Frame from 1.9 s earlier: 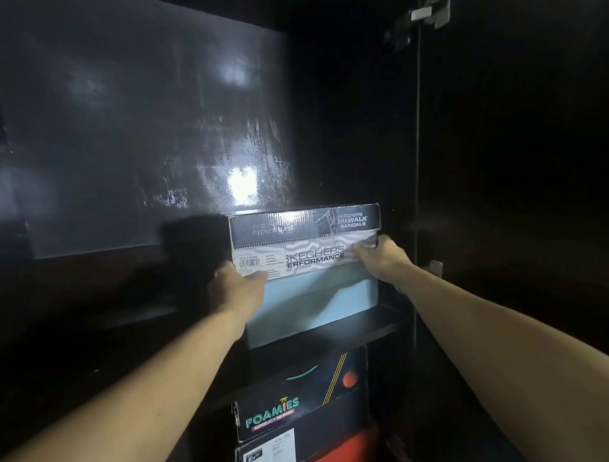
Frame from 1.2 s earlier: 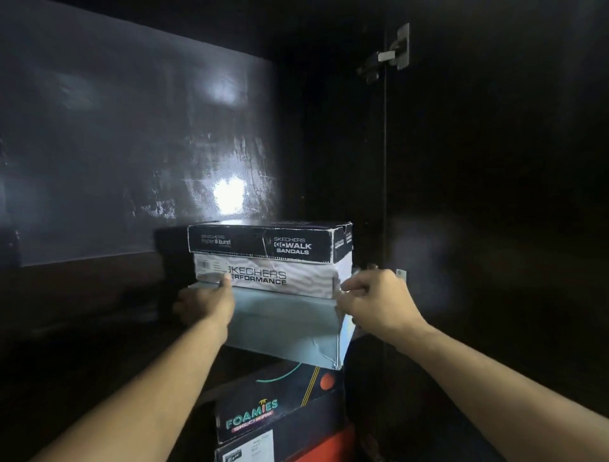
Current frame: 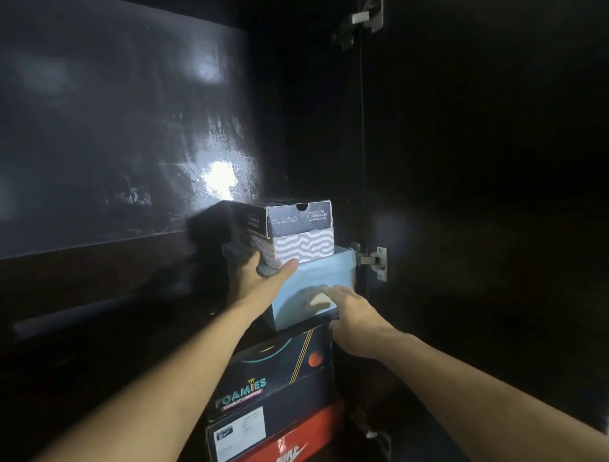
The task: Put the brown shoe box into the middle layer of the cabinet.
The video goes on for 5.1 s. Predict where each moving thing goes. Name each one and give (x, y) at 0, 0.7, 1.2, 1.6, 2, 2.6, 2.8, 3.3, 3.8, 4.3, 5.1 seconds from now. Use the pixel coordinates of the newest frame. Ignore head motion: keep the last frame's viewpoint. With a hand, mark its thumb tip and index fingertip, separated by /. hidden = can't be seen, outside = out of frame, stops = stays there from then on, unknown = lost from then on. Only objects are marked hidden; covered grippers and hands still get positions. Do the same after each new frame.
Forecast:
plain brown shoe box: hidden hidden hidden hidden hidden hidden hidden (516, 383) (316, 152) (295, 171) (280, 173)
left hand: (297, 257)/(271, 249) outside unknown
right hand: (336, 325)/(319, 286) outside unknown

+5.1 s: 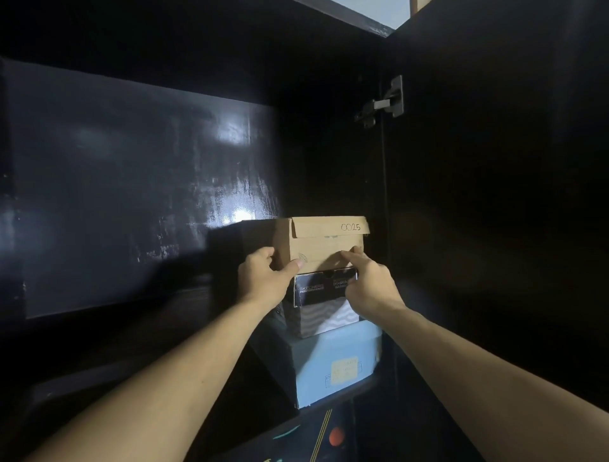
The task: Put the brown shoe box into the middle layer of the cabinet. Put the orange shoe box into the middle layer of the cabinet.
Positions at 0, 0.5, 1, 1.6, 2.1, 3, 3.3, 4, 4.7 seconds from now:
left hand: (300, 262)/(282, 256) (316, 320)/(281, 302) outside unknown
right hand: (361, 285)/(338, 255) (371, 325)/(366, 296) outside unknown

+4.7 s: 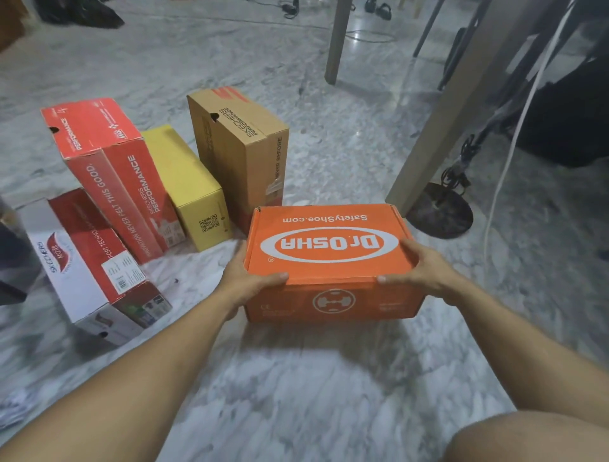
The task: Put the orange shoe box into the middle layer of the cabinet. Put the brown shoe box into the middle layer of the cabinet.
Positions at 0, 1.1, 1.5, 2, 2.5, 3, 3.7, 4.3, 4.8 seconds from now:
orange Dr.OSHA shoe box: (330, 262) (178, 335) hidden hidden hidden hidden hidden hidden hidden
left hand: (290, 276)/(267, 248) (125, 308)/(82, 234) unknown
right hand: (375, 279)/(391, 241) (338, 261)/(362, 189) (2, 181)/(126, 24) unknown

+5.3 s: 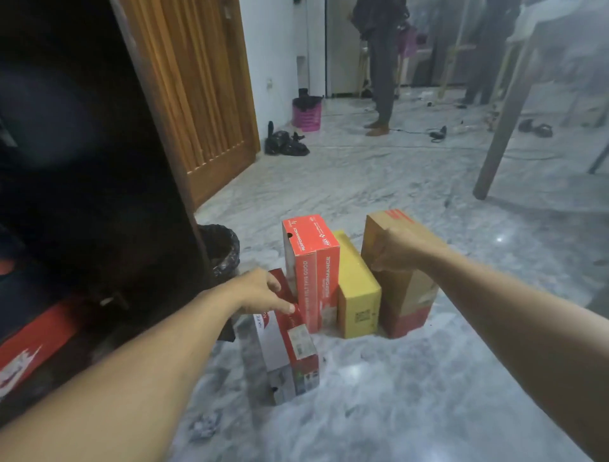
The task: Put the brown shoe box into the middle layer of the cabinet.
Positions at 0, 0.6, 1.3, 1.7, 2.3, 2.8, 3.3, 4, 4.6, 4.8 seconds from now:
brown Skechers shoe box with red end: (402, 274) (402, 266) (457, 323) (474, 354) (455, 367) (243, 396) hidden hidden hidden hidden
left hand: (296, 309)/(280, 289) (387, 304)/(370, 286) (420, 350)/(397, 343) (425, 345)/(390, 343) (362, 302)/(349, 309) (132, 337)/(98, 338) unknown
right hand: (377, 263)/(385, 263) (400, 270)/(413, 248) (502, 309)/(529, 313) (529, 321)/(531, 335) (519, 322)/(525, 300) (344, 282)/(364, 275) outside unknown

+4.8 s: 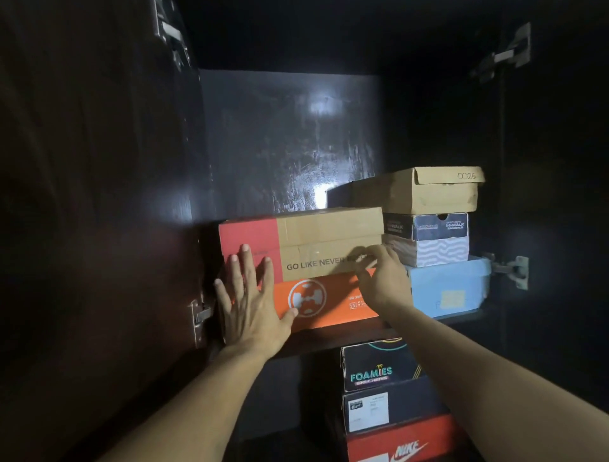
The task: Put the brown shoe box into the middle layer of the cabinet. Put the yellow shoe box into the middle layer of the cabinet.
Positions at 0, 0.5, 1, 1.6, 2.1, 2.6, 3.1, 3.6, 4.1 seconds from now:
left hand: (294, 308)/(265, 254) (288, 295)/(260, 257) (378, 337)/(360, 318) outside unknown
right hand: (362, 267)/(357, 257) (354, 293)/(343, 267) (438, 313)/(441, 296) unknown

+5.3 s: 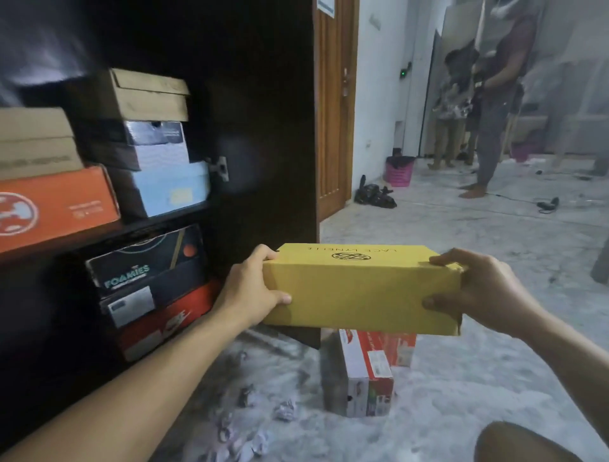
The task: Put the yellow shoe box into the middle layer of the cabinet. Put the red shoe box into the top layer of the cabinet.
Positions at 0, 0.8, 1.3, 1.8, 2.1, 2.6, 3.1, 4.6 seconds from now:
yellow shoe box: (362, 288) (41, 111) outside outside outside outside outside hidden
red Skechers Performance shoe box: (400, 348) (400, 348) (400, 348) (400, 348) (400, 348) (400, 348) (400, 348) (406, 293)
left hand: (293, 298)/(278, 263) outside outside outside outside outside (195, 196)/(184, 173) (391, 343)/(388, 333)
right hand: (425, 305)/(430, 265) (158, 137)/(161, 87) (55, 70)/(60, 29) (41, 84)/(41, 72) (52, 96)/(22, 73) (80, 118)/(64, 103) (254, 189)/(254, 186) (410, 292)/(424, 284)

